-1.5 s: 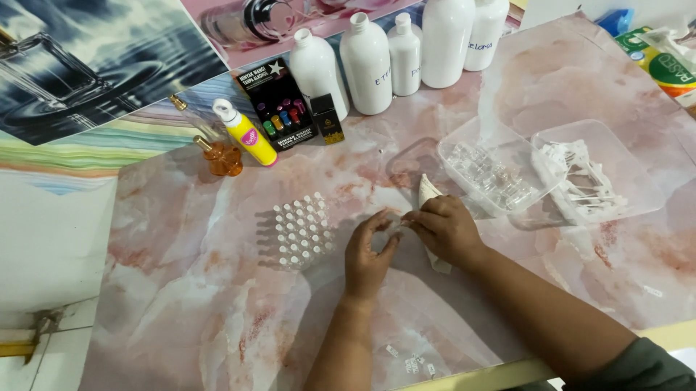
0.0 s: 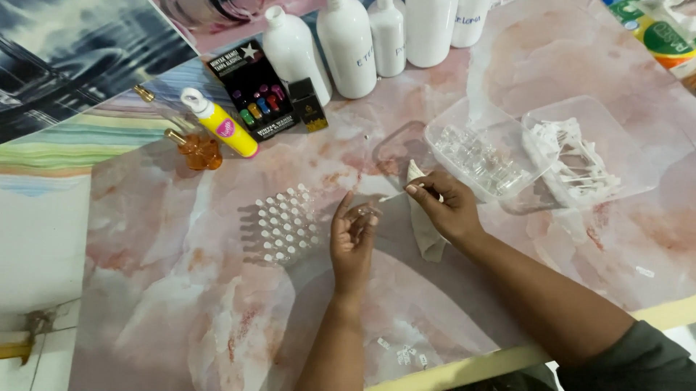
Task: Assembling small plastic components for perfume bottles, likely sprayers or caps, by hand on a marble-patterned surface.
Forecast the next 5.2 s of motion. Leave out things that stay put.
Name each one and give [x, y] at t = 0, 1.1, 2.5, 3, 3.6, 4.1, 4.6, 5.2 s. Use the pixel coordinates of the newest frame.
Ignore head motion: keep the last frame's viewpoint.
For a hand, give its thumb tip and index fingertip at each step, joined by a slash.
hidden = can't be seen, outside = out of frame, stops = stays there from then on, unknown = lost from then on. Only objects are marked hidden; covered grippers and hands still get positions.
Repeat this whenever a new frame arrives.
cream cloth: [424, 223] [430, 221] [417, 217] [399, 242] [395, 227] [391, 224] [365, 239] [385, 228]
white cotton swab: [391, 197] [384, 214] [383, 214] hidden hidden [368, 214] hidden hidden
small clear vial: [363, 212] [369, 210] [386, 219] [383, 232] hidden hidden hidden hidden
left hand: [374, 221]/[347, 195] [385, 220]/[365, 199] [396, 230]/[380, 205] [399, 235]/[389, 211] [412, 238]/[359, 193] [398, 233]/[397, 219] [382, 230]/[394, 217] [370, 230]/[382, 214]
right hand: [409, 186]/[409, 185] [415, 197]/[422, 187] [415, 203]/[421, 203] [391, 235]/[388, 231] [398, 237]/[396, 229] [390, 222]/[392, 218] [385, 243]/[386, 229] [389, 223]/[394, 221]

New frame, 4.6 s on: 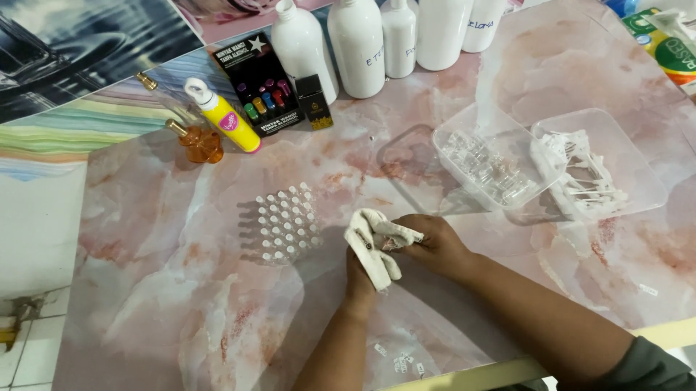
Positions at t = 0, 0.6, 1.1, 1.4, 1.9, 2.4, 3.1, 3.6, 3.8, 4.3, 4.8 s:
cream cloth: [375, 241] [395, 231] [402, 228] [396, 228] [381, 244] [389, 250] [395, 217] [401, 221] [411, 207] [406, 218] [433, 198]
white cotton swab: hidden hidden [370, 212] [369, 212] [367, 212] [370, 215] hidden hidden hidden hidden [381, 224]
left hand: [386, 232]/[398, 219] [373, 231]/[387, 216] [391, 227]/[394, 221] [380, 229]/[386, 214] [370, 224]/[391, 219] [369, 223]/[398, 249] [387, 229]/[391, 217] [394, 231]/[378, 206] [383, 229]/[373, 215] [407, 238]/[386, 212] [377, 225]/[353, 208]
right hand: [388, 246]/[389, 231] [393, 226]/[398, 223] [399, 213]/[401, 214] [398, 222]/[407, 210] [400, 236]/[392, 229] [392, 241]/[406, 234] [394, 223]/[394, 207] [407, 206]/[402, 200] [417, 205]/[417, 196] [409, 223]/[409, 214] [449, 189]/[425, 188]

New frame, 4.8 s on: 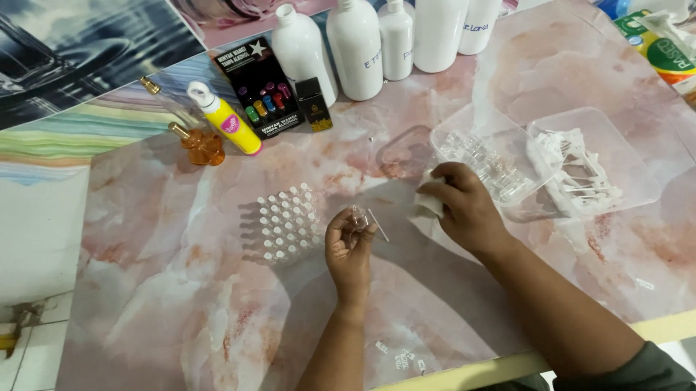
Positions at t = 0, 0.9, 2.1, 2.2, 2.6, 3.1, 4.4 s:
left hand: [374, 226]/[350, 210] [376, 230]/[355, 208] [427, 258]/[426, 233] [414, 248]/[412, 219] [469, 247]/[456, 215] [660, 149]/[594, 150] [441, 255]/[382, 201]
right hand: [444, 190]/[420, 189] [408, 216]/[396, 213] [454, 246]/[443, 250] [439, 234]/[433, 235] [505, 201]/[502, 198] [577, 188]/[559, 174] [426, 185]/[432, 174]

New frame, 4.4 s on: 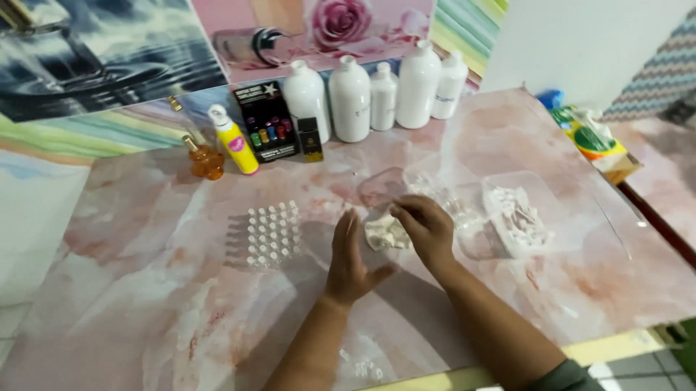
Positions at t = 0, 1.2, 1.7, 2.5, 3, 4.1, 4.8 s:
small white vial stopper: [393, 205] [372, 232] [367, 236] [373, 238] stops
left hand: [402, 270]/[357, 218] [381, 249]/[377, 238] [374, 251]/[366, 236] [370, 244]/[364, 232] [373, 248]/[372, 234] stops
right hand: [394, 208]/[399, 200] [378, 237]/[376, 230] [382, 240]/[378, 233] [386, 241]/[379, 229] [382, 247]/[380, 241] [377, 244]/[384, 230] [379, 238]/[385, 243]

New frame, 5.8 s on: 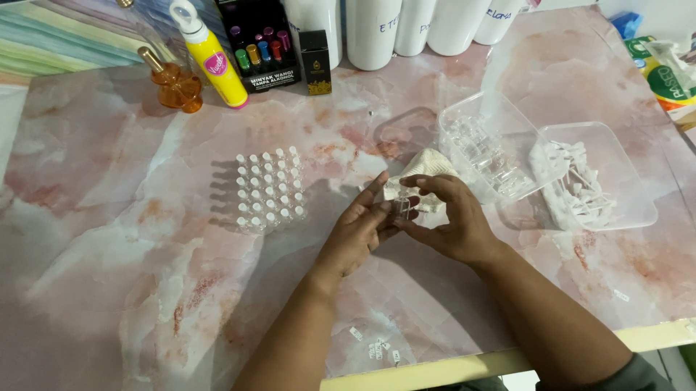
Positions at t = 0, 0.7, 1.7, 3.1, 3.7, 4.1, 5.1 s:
small clear vial: [401, 209] [402, 207] [400, 211] [325, 150] [309, 157] stops
small white vial stopper: [402, 192] [402, 190] [399, 198] [322, 144] [309, 153] [308, 144] [304, 149]
left hand: [387, 204]/[382, 174] [388, 211]/[379, 171] [398, 218]/[377, 172] [375, 190]/[321, 163] [368, 182]/[310, 158] [363, 181]/[319, 153] [382, 203]/[352, 161]
right hand: [398, 223]/[417, 181] [395, 219]/[409, 185] [396, 222]/[402, 188] [325, 161]/[325, 141] [321, 164]/[312, 137] [332, 165]/[311, 136] [360, 172]/[337, 143]

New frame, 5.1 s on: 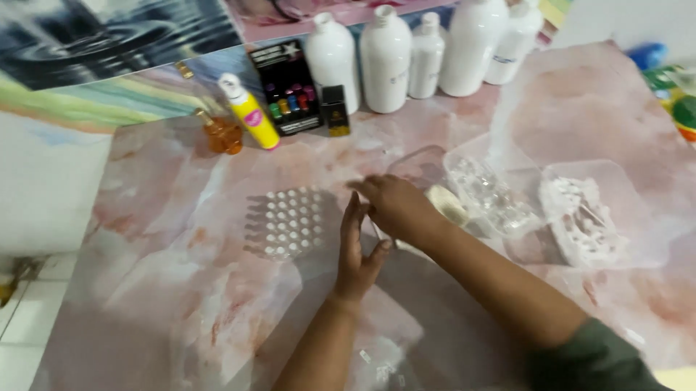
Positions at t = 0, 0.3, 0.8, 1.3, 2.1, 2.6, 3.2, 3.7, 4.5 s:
white cotton swab: [376, 231] [376, 231] [376, 231] [376, 231] [376, 231] [376, 231] [380, 241] [401, 228] [408, 230]
small clear vial: hidden hidden hidden hidden [474, 203] [355, 220] [362, 229] [384, 233] [389, 245]
left hand: [388, 239]/[362, 201] [464, 298]/[462, 259] [452, 290]/[452, 276] [463, 157]/[459, 161] [462, 201]/[459, 185] [361, 223]/[353, 205] [369, 229]/[365, 213] [386, 237]/[386, 223] [389, 251]/[388, 235]
right hand: [371, 209]/[351, 184] [448, 256]/[441, 234] [455, 276]/[439, 249] [479, 184]/[462, 160] [472, 213]/[464, 192] [389, 240]/[388, 228] [387, 244]/[391, 241] [414, 230]/[412, 221] [404, 236]/[407, 221]

